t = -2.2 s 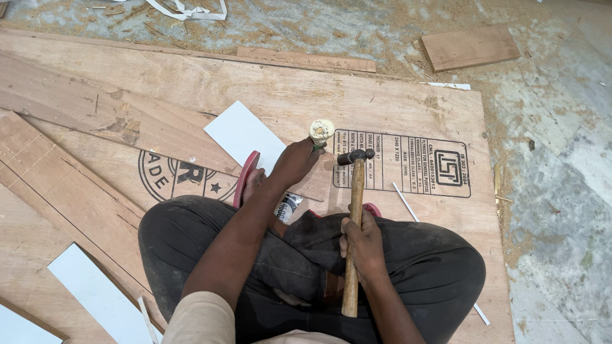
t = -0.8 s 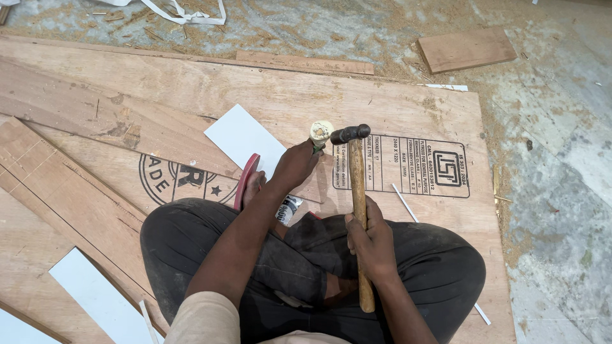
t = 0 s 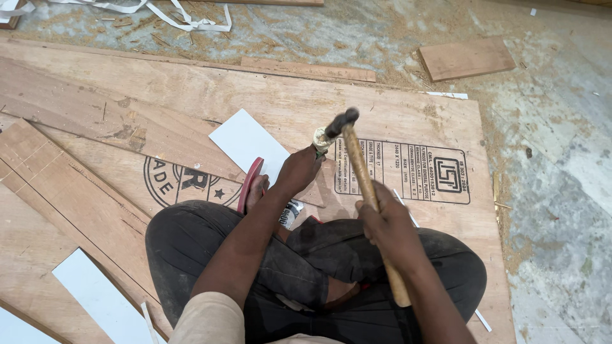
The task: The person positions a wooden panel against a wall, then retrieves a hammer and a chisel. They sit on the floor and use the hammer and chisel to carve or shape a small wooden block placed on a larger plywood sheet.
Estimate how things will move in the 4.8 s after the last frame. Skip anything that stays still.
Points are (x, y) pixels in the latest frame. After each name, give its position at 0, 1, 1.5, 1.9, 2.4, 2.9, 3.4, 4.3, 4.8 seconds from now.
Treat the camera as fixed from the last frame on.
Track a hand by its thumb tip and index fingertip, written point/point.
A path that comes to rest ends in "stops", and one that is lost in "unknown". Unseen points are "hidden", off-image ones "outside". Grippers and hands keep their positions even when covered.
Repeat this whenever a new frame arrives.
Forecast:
ball-peen hammer with wooden handle: (368, 189) (401, 150) (372, 198) (365, 201) stops
chisel with green handle and cream cap: (320, 149) (320, 151) (292, 127) (310, 145) (314, 148) stops
left hand: (323, 157)/(317, 154) (323, 160)/(315, 157) (303, 135)/(304, 130) (317, 153)/(314, 151) (320, 156)/(309, 156) stops
right hand: (358, 204)/(363, 181) (377, 189)/(382, 172) (363, 205)/(360, 197) (357, 209)/(355, 201) stops

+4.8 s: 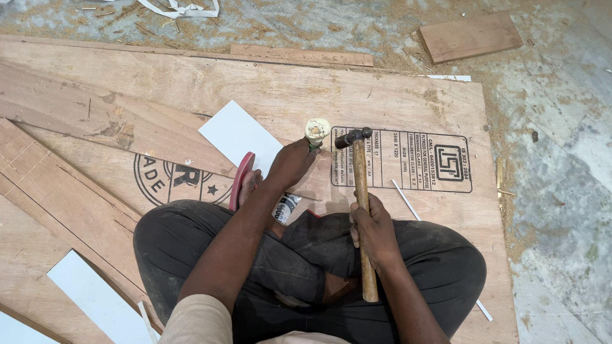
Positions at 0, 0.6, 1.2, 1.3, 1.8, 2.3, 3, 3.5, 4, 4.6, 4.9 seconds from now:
ball-peen hammer with wooden handle: (362, 196) (367, 190) (395, 149) (355, 183) (361, 174) (364, 186) (358, 188) (358, 187) (358, 186) (377, 185) (397, 196)
chisel with green handle and cream cap: (315, 141) (315, 143) (315, 142) (314, 143) (315, 144) (305, 136) (312, 144) (313, 146) (314, 146) (334, 161) (345, 172)
left hand: (319, 149)/(310, 150) (318, 150)/(310, 149) (318, 153)/(310, 149) (318, 154)/(310, 150) (317, 154)/(310, 150) (313, 144)/(309, 142) (315, 151)/(306, 151) (315, 153)/(306, 152) (317, 152)/(307, 152) (324, 166)/(328, 154) (338, 177)/(342, 166)
right hand: (352, 204)/(354, 196) (357, 199)/(356, 189) (378, 191)/(385, 168) (357, 192)/(361, 176) (354, 196)/(363, 175) (355, 197)/(355, 186) (349, 198)/(350, 189) (349, 197)/(350, 187) (349, 197)/(352, 186) (365, 197)/(366, 188) (383, 209)/(385, 195)

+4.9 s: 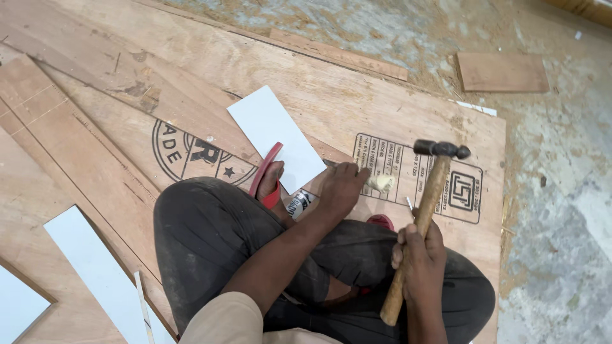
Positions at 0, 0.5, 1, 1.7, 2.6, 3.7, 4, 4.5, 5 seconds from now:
ball-peen hammer with wooden handle: (426, 213) (420, 215) (425, 220) (422, 215) (411, 214) (409, 215) (408, 215) (404, 216) (407, 204)
chisel with green handle and cream cap: (367, 179) (368, 173) (369, 171) (366, 140) (352, 131) (352, 131) (353, 131) (350, 130) (352, 135)
left hand: (359, 181)/(365, 172) (361, 178)/(367, 167) (361, 178)/(367, 165) (352, 148)/(355, 141) (350, 143)/(347, 136) (350, 143)/(346, 137) (350, 144)/(346, 137) (349, 144)/(343, 137) (349, 148)/(343, 142)
right hand: (410, 224)/(410, 210) (405, 227)/(407, 213) (411, 233)/(411, 219) (408, 228)/(410, 212) (400, 224)/(400, 210) (397, 225)/(395, 211) (396, 225)/(392, 213) (393, 225)/(387, 220) (396, 215)/(392, 206)

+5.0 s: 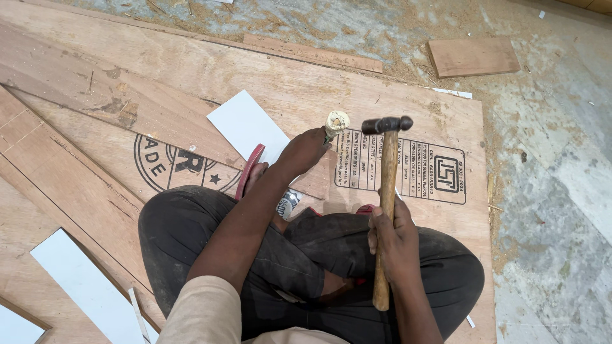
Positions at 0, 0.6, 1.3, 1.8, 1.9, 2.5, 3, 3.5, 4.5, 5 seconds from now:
ball-peen hammer with wooden handle: (387, 194) (378, 172) (386, 172) (377, 178) stops
right hand: (377, 206)/(374, 198) (369, 185)/(372, 172) (377, 189)/(379, 171) (370, 194)/(371, 175) stops

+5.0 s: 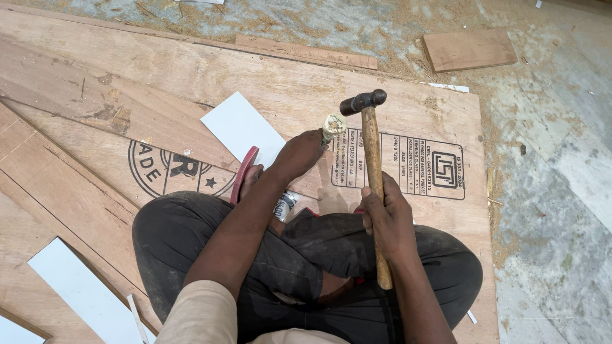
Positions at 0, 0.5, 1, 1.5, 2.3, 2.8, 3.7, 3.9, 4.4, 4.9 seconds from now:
ball-peen hammer with wooden handle: (375, 172) (368, 175) (368, 164) (372, 188) (365, 191) (394, 172) (393, 161) (373, 176) (370, 202) (367, 198)
chisel with green handle and cream cap: (328, 136) (326, 137) (322, 135) (315, 124) (324, 132) (326, 136) (326, 134) (322, 131) (313, 125) (324, 135)
left hand: (326, 147)/(320, 139) (322, 145)/(318, 141) (320, 146)/(317, 138) (322, 132)/(322, 125) (326, 142)/(322, 138) (327, 147)/(321, 140) (326, 146)/(321, 138) (323, 142)/(316, 137) (321, 130)/(319, 129) (328, 144)/(321, 141)
right hand: (366, 188)/(369, 170) (359, 184)/(358, 176) (357, 181)/(357, 166) (358, 195)/(359, 186) (352, 200)/(354, 191) (380, 193)/(384, 175) (381, 188)/(390, 172) (361, 193)/(362, 185) (357, 205)/(359, 197) (354, 205)/(357, 197)

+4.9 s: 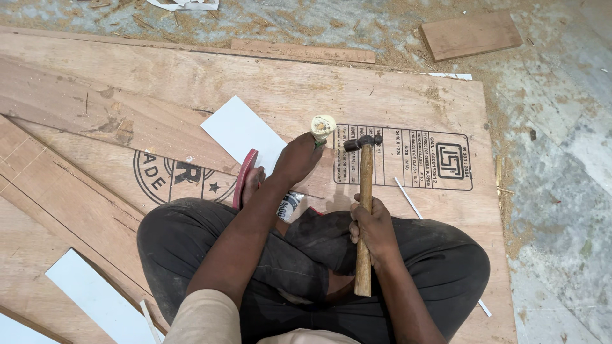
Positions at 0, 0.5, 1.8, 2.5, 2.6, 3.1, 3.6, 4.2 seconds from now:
ball-peen hammer with wooden handle: (365, 199) (455, 169) (374, 195) (370, 194) (371, 192) (405, 157) (379, 187) (367, 176)
chisel with green handle and cream cap: (319, 138) (323, 144) (301, 125) (312, 133) (311, 133) (316, 134) (317, 137) (319, 138)
left hand: (323, 146)/(317, 143) (326, 153)/(318, 145) (310, 132)/(308, 125) (317, 142)/(313, 138) (317, 142)/(313, 137) (320, 144)/(315, 140) (320, 145)/(313, 143) (321, 151)/(316, 145)
right hand: (352, 206)/(355, 198) (406, 209)/(411, 192) (362, 206)/(359, 205) (358, 206)/(355, 205) (359, 205)/(356, 203) (389, 191)/(386, 179) (365, 218)/(369, 202) (366, 203)/(377, 194)

